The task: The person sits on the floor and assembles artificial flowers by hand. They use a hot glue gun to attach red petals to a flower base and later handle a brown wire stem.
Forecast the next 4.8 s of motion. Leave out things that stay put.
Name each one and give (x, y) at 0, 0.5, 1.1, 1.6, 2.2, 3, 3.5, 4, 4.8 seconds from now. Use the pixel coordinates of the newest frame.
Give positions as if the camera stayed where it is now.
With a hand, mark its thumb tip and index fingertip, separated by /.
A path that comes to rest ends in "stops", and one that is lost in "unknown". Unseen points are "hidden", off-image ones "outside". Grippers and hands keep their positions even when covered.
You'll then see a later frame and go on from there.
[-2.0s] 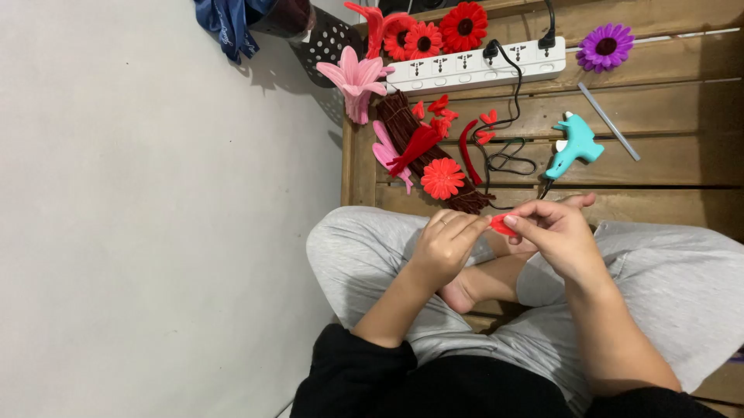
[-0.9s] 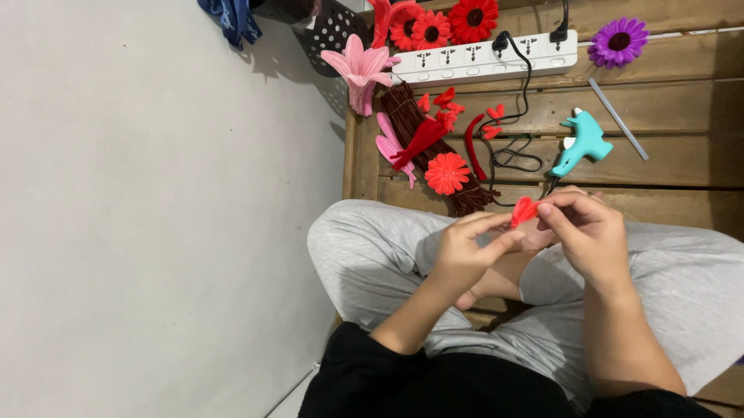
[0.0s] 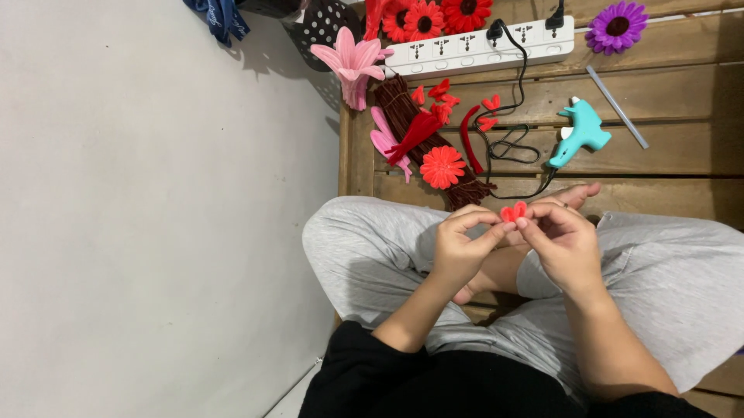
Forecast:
red heart-shaped petal pair: (513, 212) (505, 213) (507, 219) (504, 220) (506, 223) (487, 214) (473, 221) (477, 219) (527, 213)
left hand: (510, 223)/(504, 222) (504, 220)/(496, 222) (505, 225)/(497, 227) (505, 229)/(499, 232) (507, 231)/(501, 234) (493, 223)/(485, 223) (489, 220)/(480, 225) (492, 219)/(485, 228) (458, 224)/(448, 193)
right hand: (510, 218)/(515, 219) (507, 221)/(509, 225) (518, 222)/(511, 226) (515, 220)/(510, 223) (519, 222)/(515, 228) (499, 220)/(498, 213) (489, 228)/(493, 217) (495, 226)/(493, 224) (531, 220)/(533, 199)

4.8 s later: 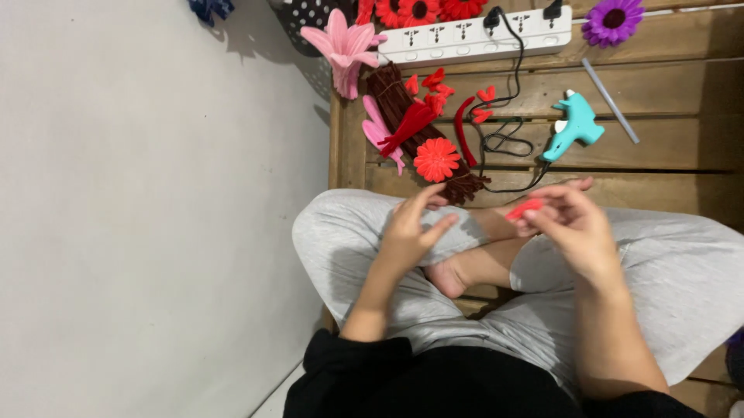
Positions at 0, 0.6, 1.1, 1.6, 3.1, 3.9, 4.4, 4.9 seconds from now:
red heart-shaped petal pair: (524, 209) (682, 202) (616, 212) (574, 221) (564, 221) hidden hidden hidden
red pipe-cleaner daisy: (436, 159) (437, 164) (488, 179) (536, 213) (540, 221) (544, 226) (539, 225) (537, 229)
left hand: (456, 219)/(445, 187) (442, 152)/(419, 153) (487, 181)/(483, 169) (529, 215)/(524, 199) (536, 222)/(530, 204) (541, 226)/(536, 211) (545, 234)/(535, 210) (541, 237)/(534, 213)
right hand: (528, 215)/(530, 194) (675, 205)/(677, 187) (617, 217)/(625, 208) (576, 230)/(583, 217) (555, 227)/(588, 209) (555, 233)/(576, 199) (556, 237)/(569, 203) (551, 229)/(565, 199)

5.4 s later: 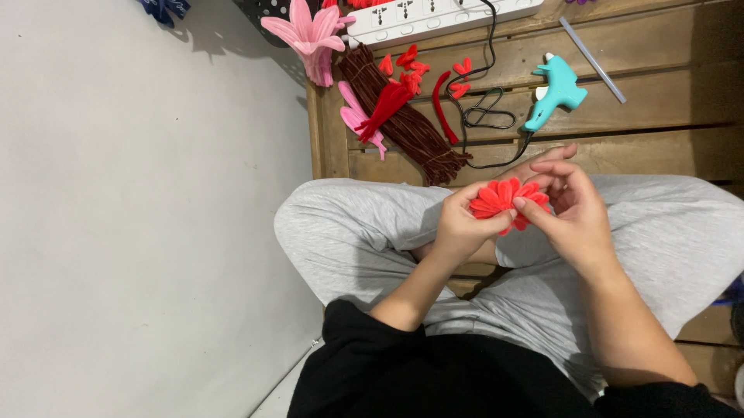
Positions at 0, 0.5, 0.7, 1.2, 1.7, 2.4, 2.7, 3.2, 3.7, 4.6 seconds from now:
red pipe-cleaner daisy: (509, 204) (499, 202) (504, 203) (506, 204) (504, 224) (495, 220) (495, 220) (501, 219) (502, 223) (478, 214)
left hand: (514, 213)/(507, 195) (506, 208)/(497, 194) (510, 208)/(501, 190) (507, 211)/(501, 204) (496, 218)/(504, 244) (504, 225)/(494, 223) (502, 226)/(490, 226) (502, 229)/(500, 205) (506, 230)/(497, 228) (480, 219)/(475, 211)
right hand: (518, 201)/(535, 169) (532, 206)/(541, 169) (518, 210)/(530, 174) (518, 210)/(536, 171) (523, 233)/(523, 204) (517, 218)/(518, 196) (519, 221)/(519, 195) (521, 214)/(517, 199) (520, 219)/(518, 202) (527, 206)/(525, 180)

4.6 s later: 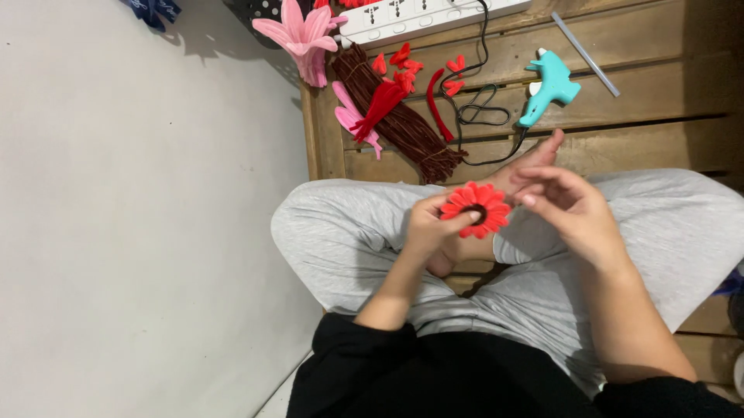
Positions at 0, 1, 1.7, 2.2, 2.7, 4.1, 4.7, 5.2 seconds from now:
red pipe-cleaner daisy: (474, 210) (416, 144) (404, 142) stops
turquoise hot glue gun: (551, 85) (551, 85) (552, 78) (546, 79) (469, 83) (518, 111) (531, 108) (541, 103)
translucent glue stick: (585, 53) (585, 53) (585, 52) outside (552, 110) (602, 108) (647, 70) (662, 76)
left hand: (477, 216)/(472, 207) (416, 140)/(398, 128) (561, 120)/(533, 88) (543, 111)/(528, 84) (488, 101)/(452, 87) (533, 116)/(508, 109) (526, 148)/(517, 126) (411, 169)/(408, 122)
right hand: (523, 202)/(520, 175) (655, 66)/(645, 57) (602, 68)/(594, 63) (711, 15)/(700, 4) (574, 128)/(577, 123) (493, 128)/(516, 135) (503, 125)/(519, 117) (521, 115)/(525, 119)

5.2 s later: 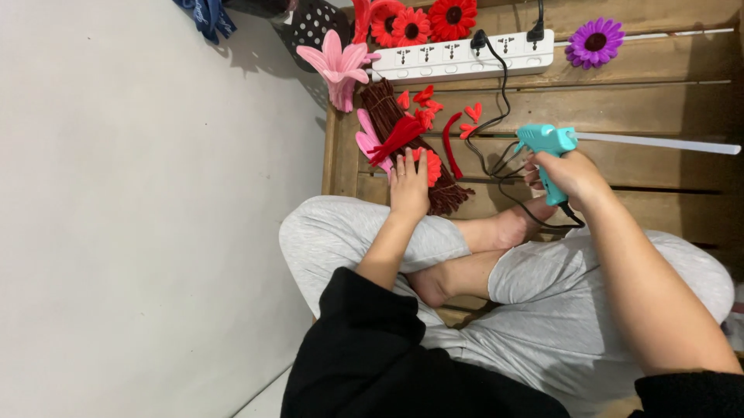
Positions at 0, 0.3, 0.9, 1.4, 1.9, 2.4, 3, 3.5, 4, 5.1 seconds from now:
red pipe-cleaner daisy: (421, 168) (419, 160) (419, 168) (432, 175) (450, 185) (452, 187) (455, 181) (459, 183) stops
turquoise hot glue gun: (546, 151) (541, 151) (523, 160) (505, 173) (503, 176) (505, 175) (507, 180) stops
translucent glue stick: (657, 143) (654, 142) (627, 154) (599, 156) (594, 158) (599, 158) (599, 165) (594, 163) (591, 164) (587, 161)
left hand: (419, 195)/(422, 151) (418, 179)/(415, 150) (419, 168)/(418, 156) (434, 173)/(435, 163) (450, 183)/(457, 175) (454, 188)/(457, 174) (453, 182)/(455, 172) (459, 185)/(458, 177) stops
right hand: (527, 160)/(531, 164) (517, 160)/(523, 171) (503, 172)/(514, 186) (493, 191)/(494, 189) (490, 194)/(486, 187) (491, 193)/(487, 187) (492, 197)/(514, 206) (490, 201)/(508, 202) (492, 203)/(501, 206) (494, 201)/(501, 204)

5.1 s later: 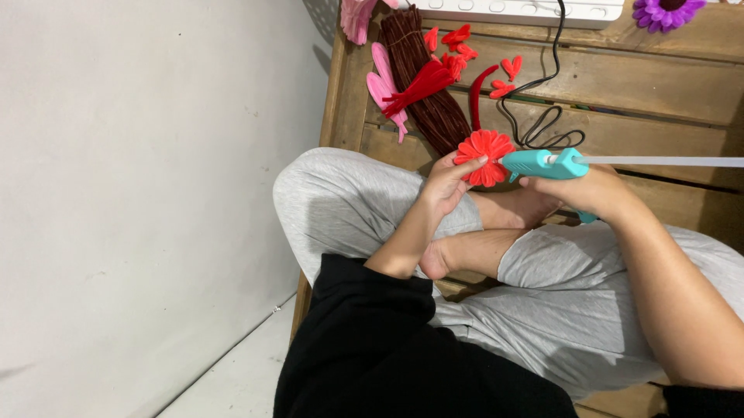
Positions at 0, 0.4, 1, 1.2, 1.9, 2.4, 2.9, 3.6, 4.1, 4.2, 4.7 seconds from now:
red pipe-cleaner daisy: (485, 158) (483, 157) (483, 156) (482, 156) (435, 109) (387, 77) (387, 70) (379, 64) (386, 64) stops
turquoise hot glue gun: (548, 166) (542, 171) (543, 167) (541, 168) (613, 125) (648, 79) (632, 80) (604, 71) stops
translucent glue stick: (665, 160) (662, 165) (660, 162) (658, 165) (702, 113) (711, 67) (685, 107) (631, 81) stops
small red petal pair: (456, 36) (456, 36) (456, 36) (456, 36) (456, 36) (456, 36) (456, 36) (456, 36) (449, 48) (456, 49) (471, 39)
left hand: (485, 159)/(483, 147) (484, 158)/(481, 147) (482, 157)/(480, 147) (482, 158)/(480, 147) (436, 113)/(435, 103) (385, 76)/(386, 65) (383, 66)/(384, 57) (373, 60)/(373, 52) (381, 58)/(380, 55) stops
right hand: (525, 183)/(530, 187) (519, 188)/(543, 195) (520, 180)/(547, 193) (518, 181)/(545, 193) (584, 131)/(589, 130) (653, 80)/(633, 90) (638, 94)/(637, 93) (494, 36)/(492, 32) (450, 56)/(457, 44) (456, 56)/(460, 43) (482, 46)/(483, 30)

